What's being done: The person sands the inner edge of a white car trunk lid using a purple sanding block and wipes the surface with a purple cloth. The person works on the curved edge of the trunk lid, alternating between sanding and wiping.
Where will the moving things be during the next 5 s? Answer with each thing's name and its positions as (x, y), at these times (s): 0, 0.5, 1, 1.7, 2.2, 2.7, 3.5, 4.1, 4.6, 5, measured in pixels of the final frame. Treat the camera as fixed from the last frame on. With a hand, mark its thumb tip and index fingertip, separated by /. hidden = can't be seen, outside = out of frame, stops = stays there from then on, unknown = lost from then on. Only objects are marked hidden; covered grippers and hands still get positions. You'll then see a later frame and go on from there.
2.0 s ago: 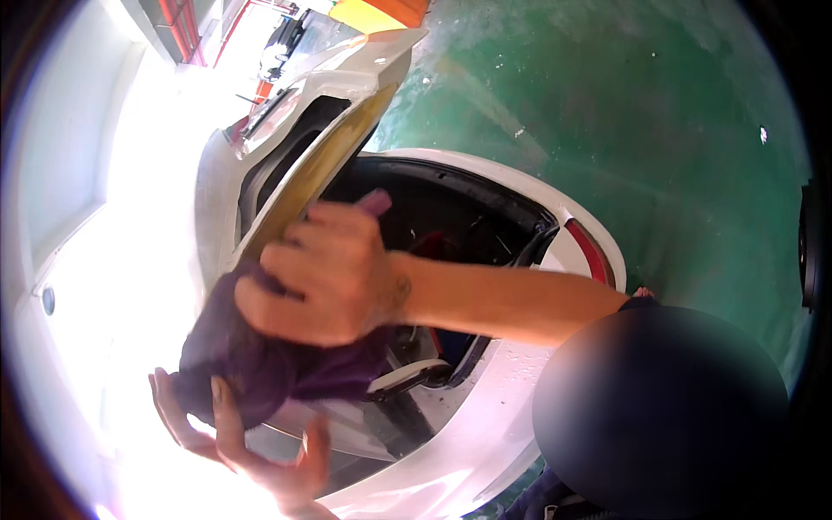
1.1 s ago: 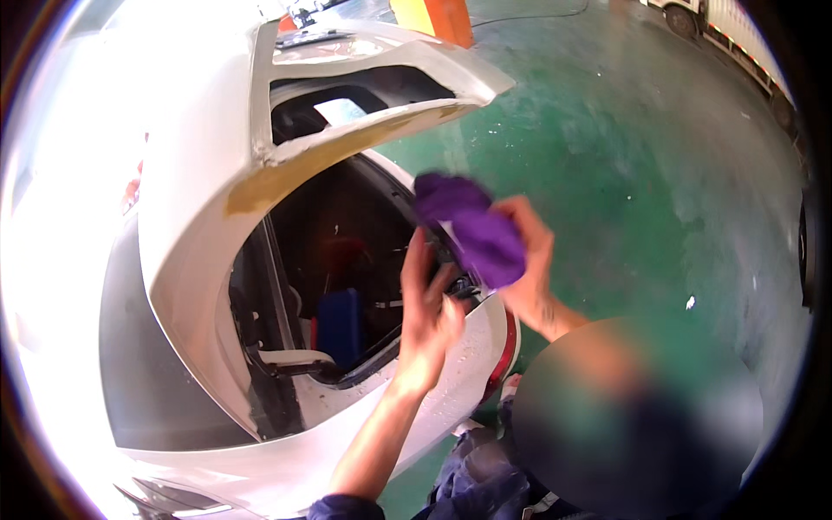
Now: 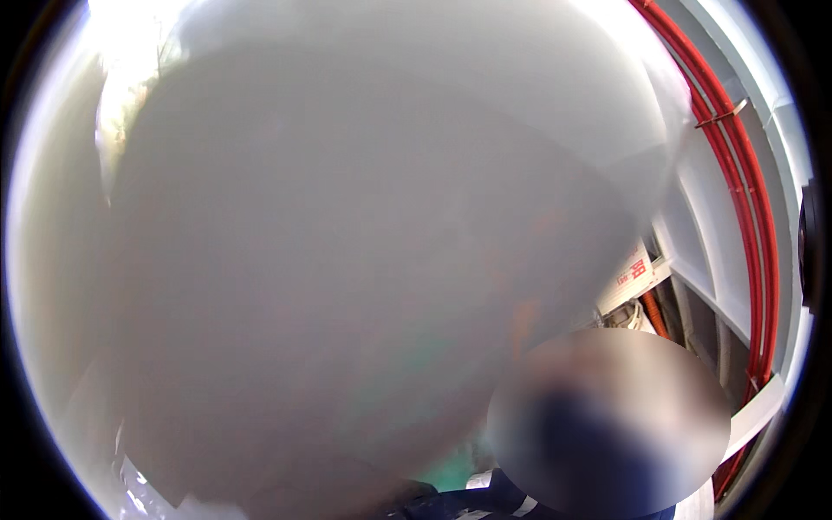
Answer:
purple cloth: (263, 379) (266, 405) (240, 368) (239, 365) (241, 365) (178, 297) hidden hidden hidden hidden
purple sandpaper block: hidden hidden (667, 68) hidden hidden outside (339, 81) (97, 234) hidden (133, 423)
left hand: (267, 424)/(225, 378) (273, 427)/(238, 379) (280, 421)/(249, 369) (282, 436)/(254, 380) (284, 435)/(258, 384) (255, 387)/(132, 313) unknown
right hand: (501, 128)/(522, 147) (537, 91)/(557, 108) outside/(645, 16) unknown

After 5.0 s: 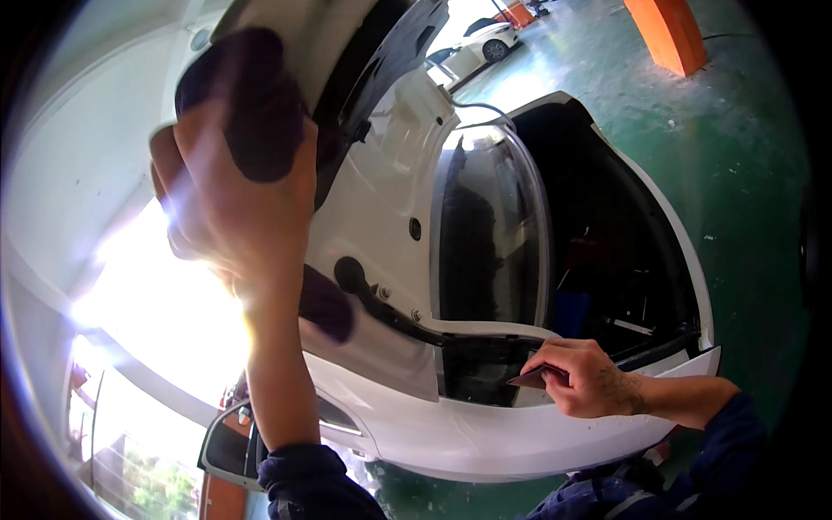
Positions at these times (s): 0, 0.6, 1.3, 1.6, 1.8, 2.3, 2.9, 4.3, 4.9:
purple cloth: (250, 110) (266, 302) (339, 435) (303, 379) (288, 374) (298, 393) (304, 390) (312, 375) (322, 370)
purple sandpaper block: (537, 377) (499, 344) (366, 417) (298, 312) (241, 222) (218, 229) (227, 224) (260, 159) (273, 139)
left hand: (287, 109)/(225, 101) (293, 301)/(252, 294) (323, 378)/(334, 369) (265, 321)/(267, 340) (267, 307)/(264, 328) (276, 323)/(288, 324) (283, 316)/(288, 323) (274, 300)/(284, 320) (289, 320)/(288, 294)
right hand: (542, 379)/(529, 372) (489, 341)/(490, 331) (395, 422)/(346, 392) (305, 314)/(281, 268) (247, 246)/(247, 183) (225, 250)/(230, 183) (226, 265)/(232, 193) (287, 189)/(262, 119) (329, 144)/(261, 93)

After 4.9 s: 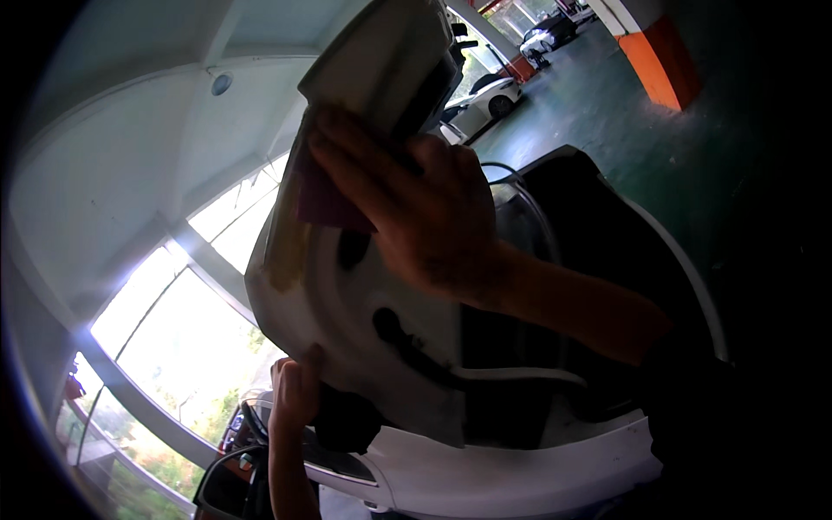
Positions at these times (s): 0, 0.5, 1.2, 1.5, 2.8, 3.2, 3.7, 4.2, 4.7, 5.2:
purple sandpaper block: (328, 191) (343, 166) (341, 208) (352, 166) (333, 227) (357, 194) (338, 237) (355, 204) (373, 180) (377, 198)
left hand: (314, 370)/(314, 344) (320, 359)/(321, 335) (318, 358)/(317, 336) (318, 357)/(317, 334) (310, 363)/(313, 336) (316, 361)/(316, 337) (318, 356)/(320, 335) (326, 359)/(327, 331) (325, 357)/(331, 334) (320, 340)/(323, 373)
right hand: (377, 201)/(323, 145) (386, 201)/(343, 134) (386, 229)/(329, 166) (395, 183)/(343, 115) (375, 211)/(329, 170) (397, 191)/(350, 142) (380, 220)/(326, 181) (406, 207)/(340, 160) (404, 199)/(343, 138) (409, 207)/(347, 153)

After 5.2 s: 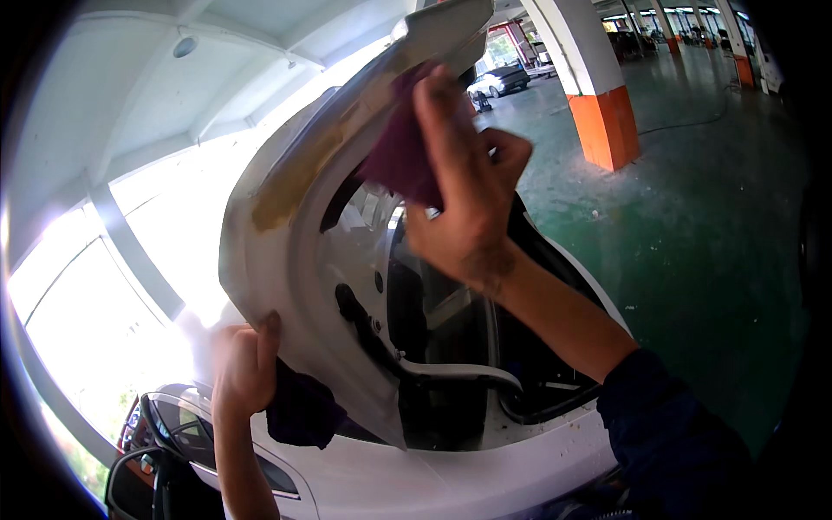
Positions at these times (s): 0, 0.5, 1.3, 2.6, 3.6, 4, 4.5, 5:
purple sandpaper block: (400, 153) (345, 184) (345, 196) (361, 169) (362, 172) (345, 215) (375, 160) (336, 201)
left hand: (270, 315)/(263, 357) (271, 324)/(267, 346) (262, 342)/(274, 326) (263, 335)/(272, 331) (265, 323)/(258, 356) (267, 329)/(272, 326) stops
right hand: (413, 176)/(411, 95) (379, 182)/(349, 126) (380, 192)/(352, 135) (391, 183)/(352, 139) (380, 202)/(359, 137) (387, 211)/(354, 148) (404, 180)/(374, 116) (397, 197)/(356, 131)

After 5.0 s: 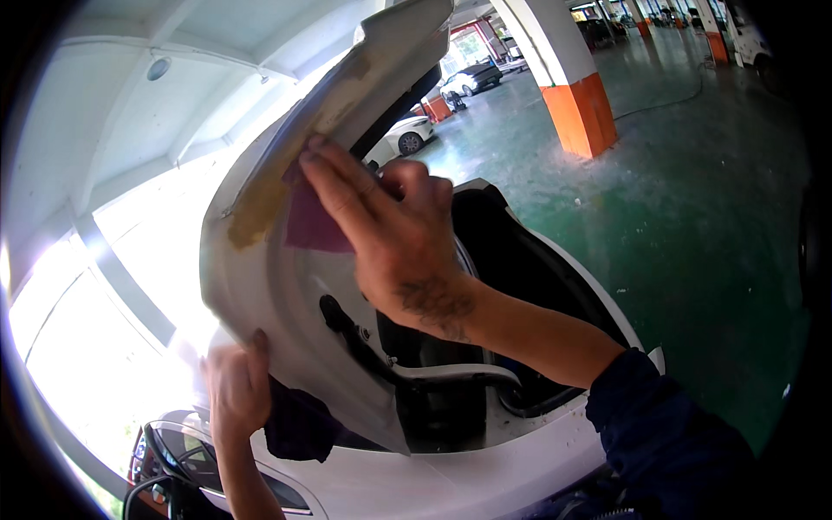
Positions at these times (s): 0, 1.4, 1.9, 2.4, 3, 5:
purple cloth: (300, 424) (300, 426) (308, 422) (286, 228) (553, 368) (369, 416)
purple sandpaper block: (313, 213) (333, 181) (412, 307) (552, 330) (596, 291) (380, 137)
left hand: (257, 348)/(266, 347) (255, 360)/(264, 338) (269, 376)/(258, 399) (334, 198)/(336, 178) (561, 304)/(547, 295) (374, 439)/(370, 423)
right hand: (375, 204)/(328, 142) (369, 198)/(343, 135) (426, 338)/(394, 279) (557, 346)/(540, 328) (603, 305)/(614, 239) (373, 188)/(336, 151)

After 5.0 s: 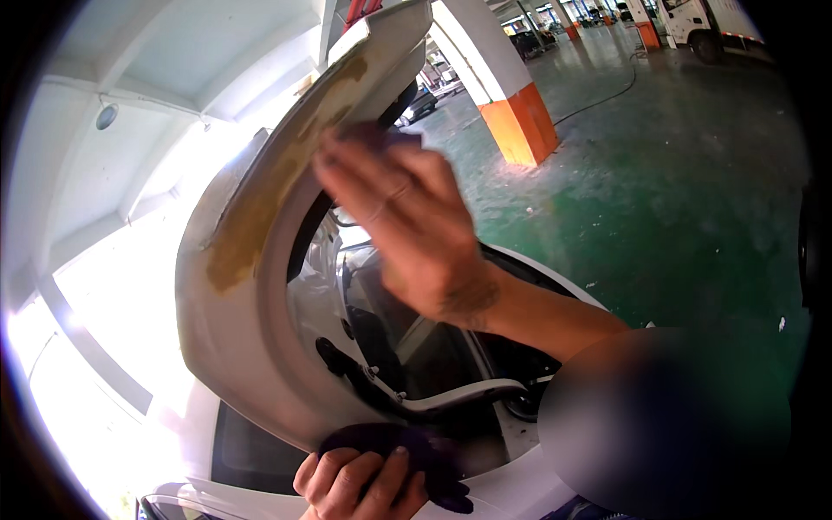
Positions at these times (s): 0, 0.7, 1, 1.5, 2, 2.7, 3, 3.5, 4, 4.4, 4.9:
purple sandpaper block: (370, 146) (361, 161) (357, 162) (368, 134) (373, 148) (384, 111) (376, 133) (391, 113) (375, 153) (390, 121) (378, 149)
left hand: (411, 482)/(405, 466) (417, 492)/(401, 472) (419, 505)/(400, 488) stops
right hand: (365, 205)/(324, 163) (350, 210)/(321, 163) (350, 214)/(318, 165) (361, 194)/(334, 144) (370, 206)/(324, 171) (383, 179)/(347, 132) (357, 195)/(335, 145) (366, 170)/(342, 122) (347, 212)/(325, 174) (352, 201)/(334, 164) (358, 208)/(318, 176)

